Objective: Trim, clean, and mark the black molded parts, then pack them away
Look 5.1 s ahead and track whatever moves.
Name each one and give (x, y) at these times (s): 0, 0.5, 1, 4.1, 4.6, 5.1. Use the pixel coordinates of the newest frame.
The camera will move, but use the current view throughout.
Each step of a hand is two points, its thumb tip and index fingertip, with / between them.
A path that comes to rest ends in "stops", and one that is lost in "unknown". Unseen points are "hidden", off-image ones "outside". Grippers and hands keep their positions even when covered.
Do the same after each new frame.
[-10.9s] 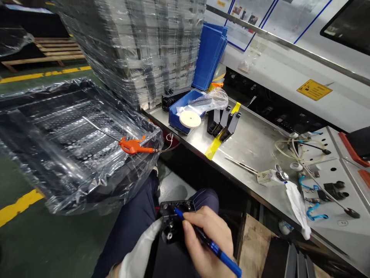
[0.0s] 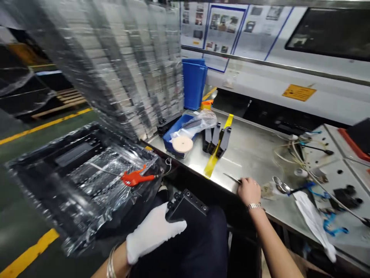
black molded housing: (186, 218) (164, 208) (164, 209) (169, 269) stops
slim trimming knife: (235, 180) (226, 198) (219, 218) (191, 245) (193, 239) (193, 242)
left hand: (186, 221)/(185, 212) (165, 196)/(172, 189) (156, 192)/(166, 186) (162, 236)/(171, 225) (167, 225)/(179, 233) (168, 226)/(176, 241)
right hand: (242, 184)/(239, 179) (228, 207)/(225, 203) (218, 228)/(213, 225) (192, 250)/(179, 241) (195, 248)/(184, 238) (197, 248)/(186, 239)

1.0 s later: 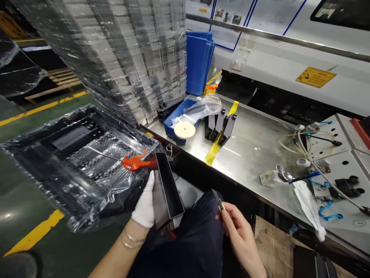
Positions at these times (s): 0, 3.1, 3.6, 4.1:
black molded housing: (166, 193) (172, 248) stops
slim trimming knife: (220, 203) (193, 227) (195, 222) (195, 224)
left hand: (158, 177)/(168, 172) (165, 218)/(174, 208) (170, 209)/(182, 216) (170, 210)/(178, 224)
right hand: (222, 213)/(216, 210) (196, 234)/(183, 225) (199, 231)/(188, 222) (200, 232)/(189, 222)

